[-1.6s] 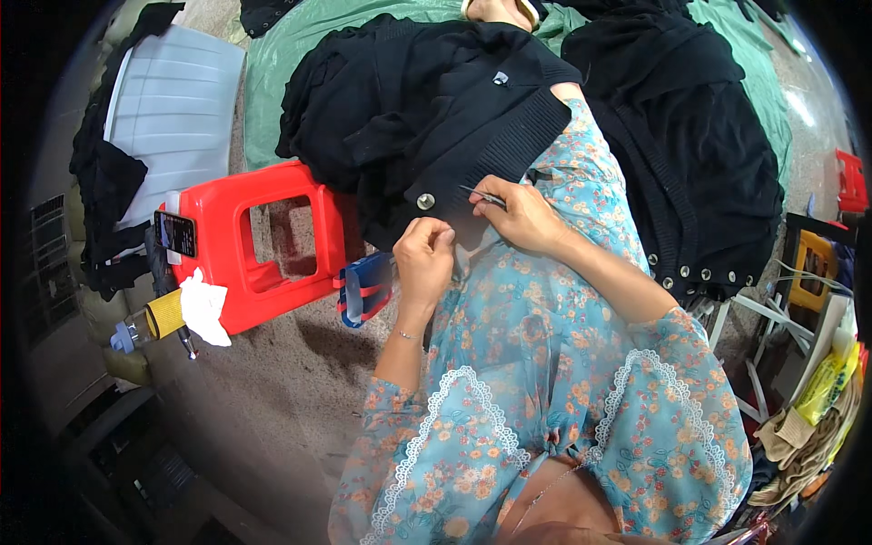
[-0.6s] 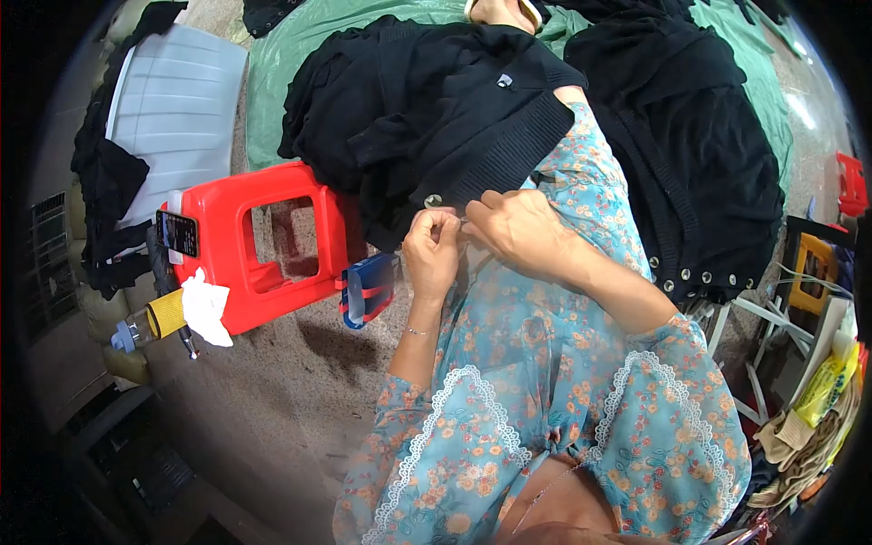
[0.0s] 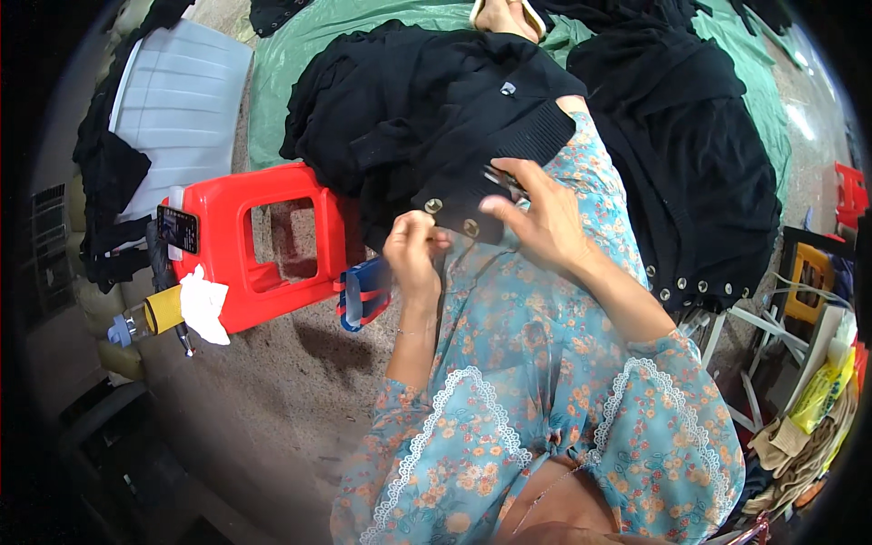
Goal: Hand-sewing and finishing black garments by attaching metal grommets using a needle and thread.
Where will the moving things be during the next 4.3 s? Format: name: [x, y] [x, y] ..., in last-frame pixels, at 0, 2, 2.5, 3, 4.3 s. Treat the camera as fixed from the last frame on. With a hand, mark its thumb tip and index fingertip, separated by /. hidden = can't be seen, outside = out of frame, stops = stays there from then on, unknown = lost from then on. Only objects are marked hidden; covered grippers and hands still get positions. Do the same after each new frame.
black buttoned cardigan: [477, 136] [610, 107] [634, 12] [764, 107] [691, 148]
black buttoned cardigan: [347, 98] [347, 98] [347, 98] [347, 98] [384, 99]
small metal thread snips: [501, 181] hidden hidden hidden [554, 221]
left hand: [416, 212]/[426, 217] [337, 112]/[336, 93] unknown

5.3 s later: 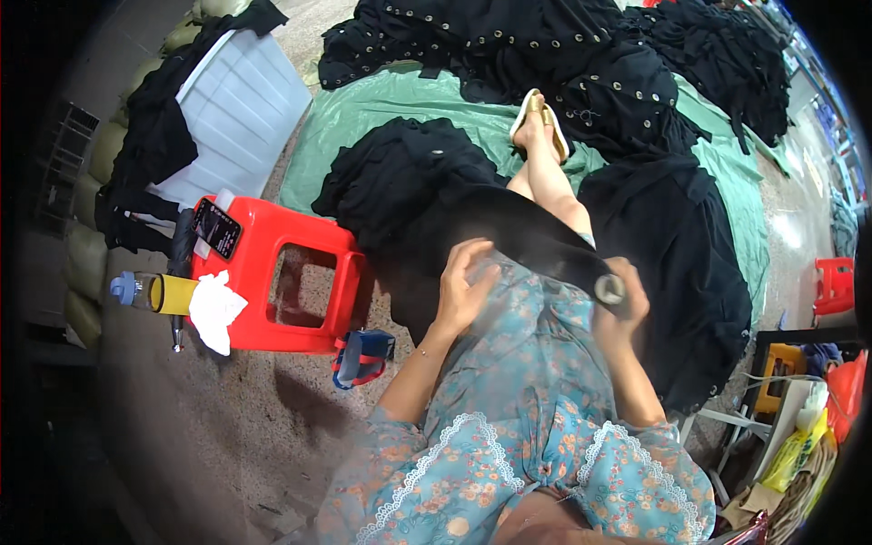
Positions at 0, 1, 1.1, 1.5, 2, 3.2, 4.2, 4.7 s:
black buttoned cardigan: [497, 232] [516, 188] [541, 183] [579, 233] [635, 206] [516, 226] stops
small metal thread snips: hidden hidden hidden hidden hidden [596, 283] [490, 291] [473, 298]
left hand: [494, 270]/[489, 247] [173, 125]/[175, 109] [285, 68]/[283, 57] [507, 283]/[499, 256] [476, 172]/[476, 165] [460, 310]/[451, 312] [459, 302]/[456, 303] [457, 296]/[455, 299]
right hand: [596, 277]/[597, 269] [834, 316]/[846, 302] [831, 301]/[839, 290] [745, 273]/[753, 254] [784, 250]/[789, 240] [595, 285]/[588, 270] [489, 293]/[489, 284] [478, 303]/[480, 296]

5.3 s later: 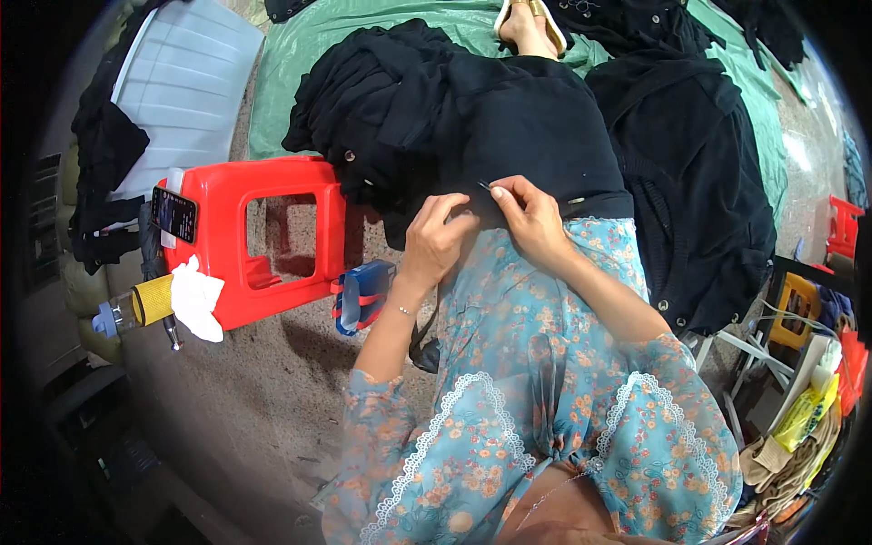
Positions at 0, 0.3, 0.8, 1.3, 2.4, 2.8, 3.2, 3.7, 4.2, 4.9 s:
black buttoned cardigan: [518, 136] [521, 136] [521, 135] [517, 142] [520, 136] [523, 134] [525, 159] stops
small metal thread snips: [493, 191] [495, 188] [494, 223] [469, 239] [504, 202] [506, 198] [519, 286] [518, 262] [512, 257] [472, 267]
left hand: [464, 220]/[472, 217] [462, 198]/[463, 199] [449, 221]/[453, 224] [445, 219]/[446, 218] [420, 218]/[422, 215] [463, 213]/[457, 197] [458, 273]/[460, 267] [490, 278]/[479, 253] [475, 282]/[464, 271] [452, 259]/[454, 268]
right hand: [496, 190]/[496, 187] [498, 187]/[499, 186] [491, 231]/[490, 216] [495, 257]/[474, 240] [508, 209]/[504, 193] [505, 203]/[508, 188] [528, 282]/[520, 274] [511, 269]/[511, 266] [502, 264]/[509, 267] [480, 276]/[492, 262]

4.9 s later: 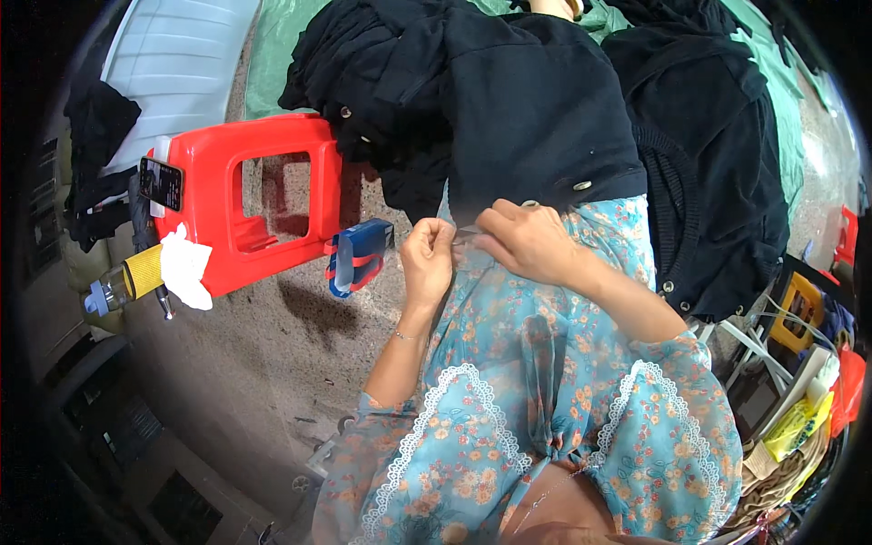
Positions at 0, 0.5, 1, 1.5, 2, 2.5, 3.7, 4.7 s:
black buttoned cardigan: [531, 123] [531, 120] [529, 112] [525, 123] [534, 111] [524, 116] [518, 114] [548, 110]
small metal thread snips: [470, 232] [536, 180] [598, 133] [530, 209] [490, 178] [490, 193] [541, 125] [541, 186]
left hand: [450, 222]/[452, 232] [451, 221]/[451, 229] [496, 225]/[488, 187] [424, 233]/[424, 228] [471, 214]/[463, 193] [454, 215]/[447, 210] [422, 191]/[419, 203] [497, 171]/[494, 177]
right hand: [478, 242]/[491, 228] [477, 245]/[483, 235] [604, 133]/[595, 135] [537, 212]/[541, 205] [479, 184]/[485, 185] [482, 196]/[492, 193] [544, 130]/[544, 130] [538, 192]/[548, 181]

